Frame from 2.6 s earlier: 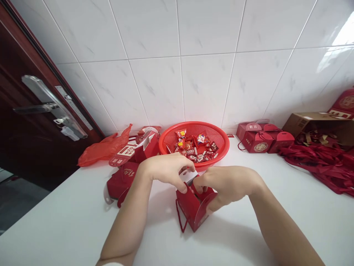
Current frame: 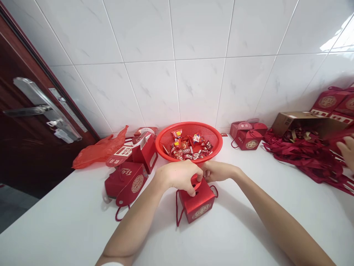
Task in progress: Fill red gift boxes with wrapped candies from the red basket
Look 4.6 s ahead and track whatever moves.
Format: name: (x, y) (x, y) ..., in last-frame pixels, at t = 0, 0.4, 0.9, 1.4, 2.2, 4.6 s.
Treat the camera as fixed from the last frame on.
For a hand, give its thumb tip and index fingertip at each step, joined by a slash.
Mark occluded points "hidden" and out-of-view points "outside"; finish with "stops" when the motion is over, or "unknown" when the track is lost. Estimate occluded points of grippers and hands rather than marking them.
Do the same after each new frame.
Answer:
red gift box with cord handles: (197, 200) (196, 199) (208, 193) (226, 184) (223, 178) (269, 139)
left hand: (194, 196)/(197, 186) (194, 196)/(199, 185) (206, 197)/(203, 173) (206, 182)/(215, 171) (215, 155)/(218, 144) (231, 196)/(236, 198)
right hand: (208, 181)/(201, 184) (214, 175)/(217, 175) (220, 162)/(228, 164) (227, 158)/(237, 159) (225, 150)/(227, 149) (271, 142)/(270, 129)

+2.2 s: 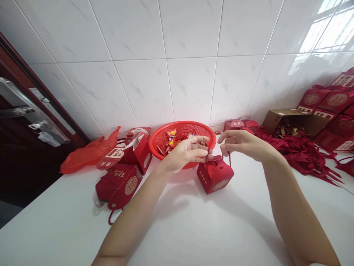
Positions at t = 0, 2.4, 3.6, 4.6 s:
red gift box with cord handles: (215, 175) (260, 136) stops
red gift box with cord handles: (118, 185) (118, 185) hidden (186, 189)
left hand: (208, 153)/(211, 142) (226, 193)/(230, 194) unknown
right hand: (218, 148)/(220, 147) (262, 139)/(261, 127) (194, 185)/(188, 190) (198, 177)/(195, 174)

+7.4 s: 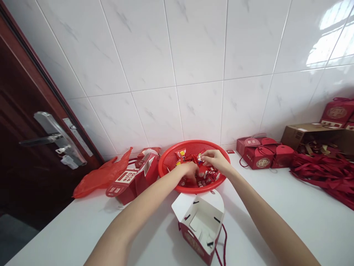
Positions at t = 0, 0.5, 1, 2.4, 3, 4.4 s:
bunch of red wrapped candies: (201, 158) (199, 157) (200, 158) (214, 155) stops
left hand: (193, 183)/(197, 177) (198, 165)/(199, 165) (199, 159)/(202, 157) (209, 173)/(212, 171) (198, 170)/(203, 168) (203, 162)/(204, 164)
right hand: (201, 158)/(201, 159) (203, 161)/(203, 158) (202, 162)/(205, 161) (212, 150)/(215, 150) stops

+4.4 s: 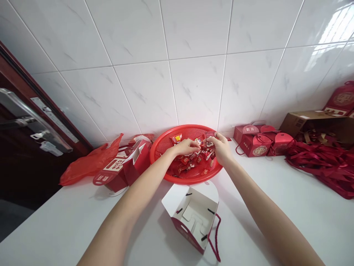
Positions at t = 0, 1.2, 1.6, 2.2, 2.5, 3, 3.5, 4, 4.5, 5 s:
left hand: (198, 150)/(199, 152) (181, 159)/(186, 150) (187, 159)/(189, 154) (188, 149)/(190, 150) (196, 140)/(196, 131) (201, 137)/(201, 134) (199, 155)/(201, 152) (199, 156)/(200, 155) (188, 155)/(194, 155) (191, 149)/(182, 154)

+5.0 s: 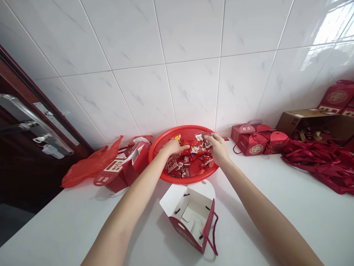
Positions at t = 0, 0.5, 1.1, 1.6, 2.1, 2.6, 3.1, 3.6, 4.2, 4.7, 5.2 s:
bunch of red wrapped candies: (204, 141) (203, 142) (202, 142) (202, 142) (203, 142) (203, 143) (203, 137) (194, 147) (194, 148) (196, 148) (199, 145)
red and white wrapped candy: hidden hidden hidden hidden hidden hidden (186, 142) (177, 152) (179, 153) (181, 155) (182, 151)
left hand: (189, 150)/(181, 155) (180, 180)/(180, 168) (190, 175)/(197, 161) (191, 164)/(196, 159) (189, 149)/(192, 149) (195, 164)/(198, 162) (193, 145)/(188, 144) (186, 153)/(181, 146) (176, 148)/(180, 148) (178, 151)/(182, 155) (181, 154)/(179, 166)
right hand: (204, 135)/(206, 137) (203, 136)/(205, 139) (202, 136)/(206, 139) (203, 136)/(206, 139) (203, 136)/(205, 139) (203, 137)/(206, 139) (203, 133)/(204, 133) (195, 147)/(198, 147) (193, 148)/(196, 146) (194, 148)/(200, 145) (198, 146)/(205, 143)

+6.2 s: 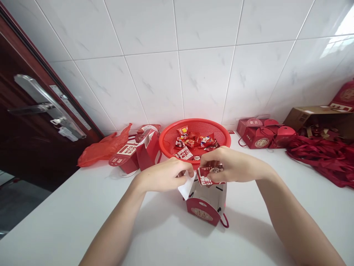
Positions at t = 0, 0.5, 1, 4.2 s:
red gift box with cord handles: (206, 199) (203, 205) (203, 207) (199, 204)
bunch of red wrapped candies: (210, 173) (209, 183) (204, 196) hidden
left hand: (186, 179)/(190, 181) (194, 221)/(191, 188) (193, 221)/(193, 185) (210, 193)/(212, 191)
right hand: (212, 176)/(209, 178) (209, 184)/(207, 187) (206, 189)/(197, 191) unknown

